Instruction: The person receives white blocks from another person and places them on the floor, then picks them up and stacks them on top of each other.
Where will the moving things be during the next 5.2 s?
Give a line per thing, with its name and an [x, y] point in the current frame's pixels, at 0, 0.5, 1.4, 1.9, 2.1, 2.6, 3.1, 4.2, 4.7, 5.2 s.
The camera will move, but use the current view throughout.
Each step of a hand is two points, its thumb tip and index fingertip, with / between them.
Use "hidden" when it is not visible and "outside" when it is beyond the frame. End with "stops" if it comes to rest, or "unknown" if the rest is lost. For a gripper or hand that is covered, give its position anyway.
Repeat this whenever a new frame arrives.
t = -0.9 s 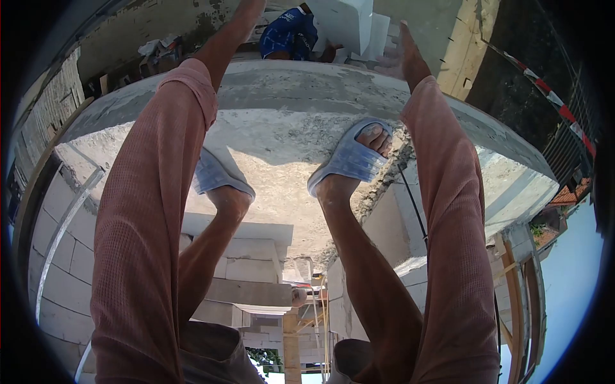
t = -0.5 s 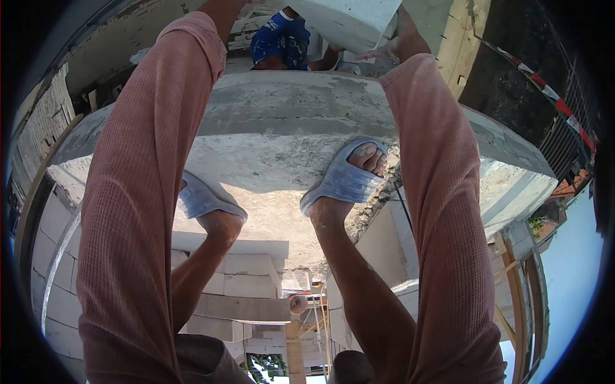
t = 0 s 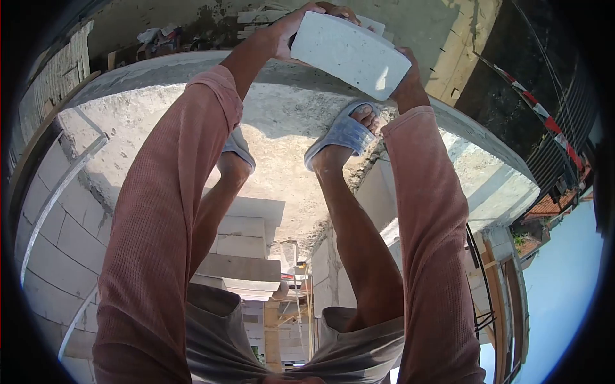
white concrete block: [350, 55] [236, 362] outside [249, 342] [248, 325] [250, 306] [246, 299] stops
left hand: [323, 6]/[333, 28] outside/[185, 368] outside [272, 365]/[269, 351] [273, 339]/[267, 327] [262, 313]/[256, 301] [251, 323]/[269, 310] [126, 283]/[140, 245] outside outside
right hand: [398, 46]/[379, 45] outside/[313, 378] outside [231, 359]/[229, 341] [219, 346]/[222, 326] [223, 320]/[222, 303] [228, 327]/[240, 307] [450, 160]/[421, 147] [420, 57]/[400, 67] [406, 17]/[395, 30]

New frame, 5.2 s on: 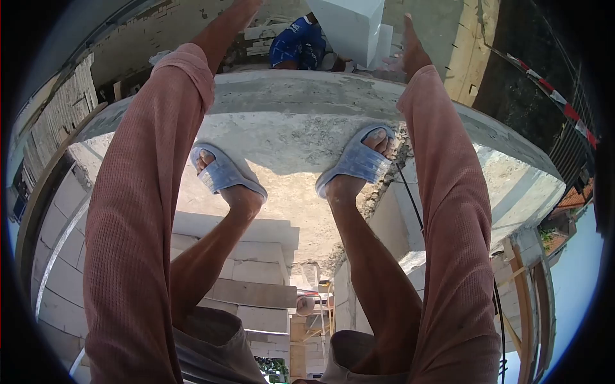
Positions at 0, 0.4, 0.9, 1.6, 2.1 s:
white concrete block: [348, 27] [377, 24] [373, 78] hidden outside
left hand: outside outside/[321, 6] [340, 28]/[345, 51] unknown
right hand: [403, 12]/[396, 30] [414, 9]/[391, 14] [421, 57]/[408, 60] unknown

